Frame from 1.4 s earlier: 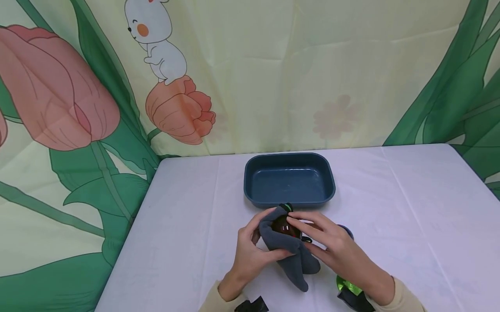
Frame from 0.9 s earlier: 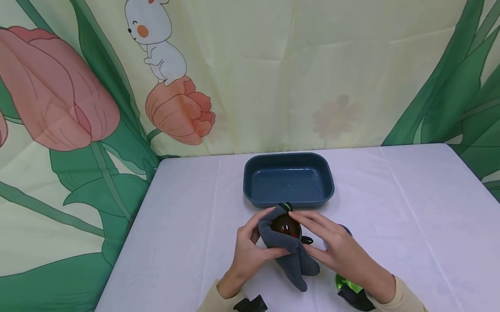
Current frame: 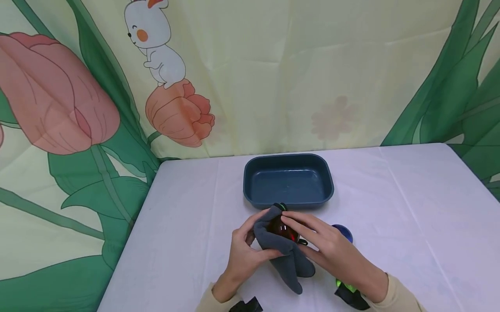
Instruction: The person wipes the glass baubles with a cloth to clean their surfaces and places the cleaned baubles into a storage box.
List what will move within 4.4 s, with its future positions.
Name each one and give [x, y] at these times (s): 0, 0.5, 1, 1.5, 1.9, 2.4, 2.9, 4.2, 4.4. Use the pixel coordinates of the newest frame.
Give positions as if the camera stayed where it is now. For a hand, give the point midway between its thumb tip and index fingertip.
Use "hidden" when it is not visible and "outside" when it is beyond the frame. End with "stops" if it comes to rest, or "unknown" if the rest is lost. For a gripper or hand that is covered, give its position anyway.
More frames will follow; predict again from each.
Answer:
dark gray cloth: [282, 247] [274, 245] [269, 244] [264, 244] [264, 245] [265, 246] [267, 248] stops
red glass ball: [283, 228] [281, 229] [283, 220] [281, 207] [277, 196] [275, 189] [272, 186] [268, 191] [269, 190]
left hand: [281, 230] [272, 228] [266, 228] [261, 230] [261, 231] [262, 232] [264, 233] [267, 236] [267, 236]
right hand: [293, 236] [289, 233] [288, 223] [286, 211] [280, 200] [275, 192] [272, 186] [269, 190] [269, 190]

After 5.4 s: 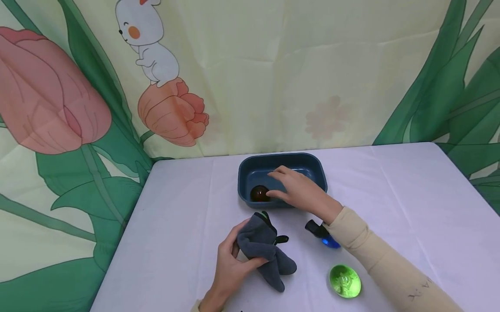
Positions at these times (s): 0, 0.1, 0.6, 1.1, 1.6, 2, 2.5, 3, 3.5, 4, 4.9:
dark gray cloth: [264, 250] [265, 250] [265, 249] [266, 248] [267, 248] [268, 248] [268, 247] [273, 242] [280, 236] [286, 237] [287, 238]
blue glass ball: [330, 241] [330, 241] [330, 241] [330, 241] [339, 234] [337, 234] [330, 230] [317, 222] [308, 220] [299, 220] [293, 221]
left hand: [263, 236] [263, 236] [264, 236] [265, 235] [265, 234] [266, 233] [267, 233] [272, 227] [281, 223] [289, 222] [287, 223]
right hand: [271, 186] [275, 188] [297, 203] [314, 226] [327, 240] [327, 240] [320, 235] [306, 227] [297, 220] [289, 217] [296, 218]

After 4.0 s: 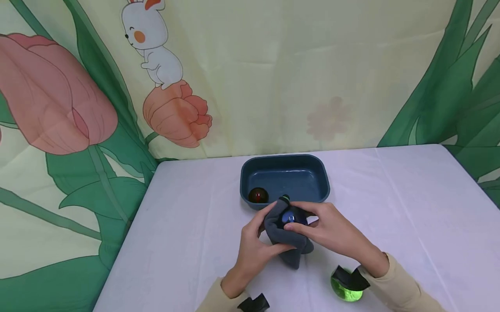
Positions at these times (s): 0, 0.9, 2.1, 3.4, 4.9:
blue glass ball: [292, 218] [286, 221] [286, 223] [282, 221] [279, 219]
right hand: [290, 217] [296, 218] [297, 224] [295, 224] [294, 229]

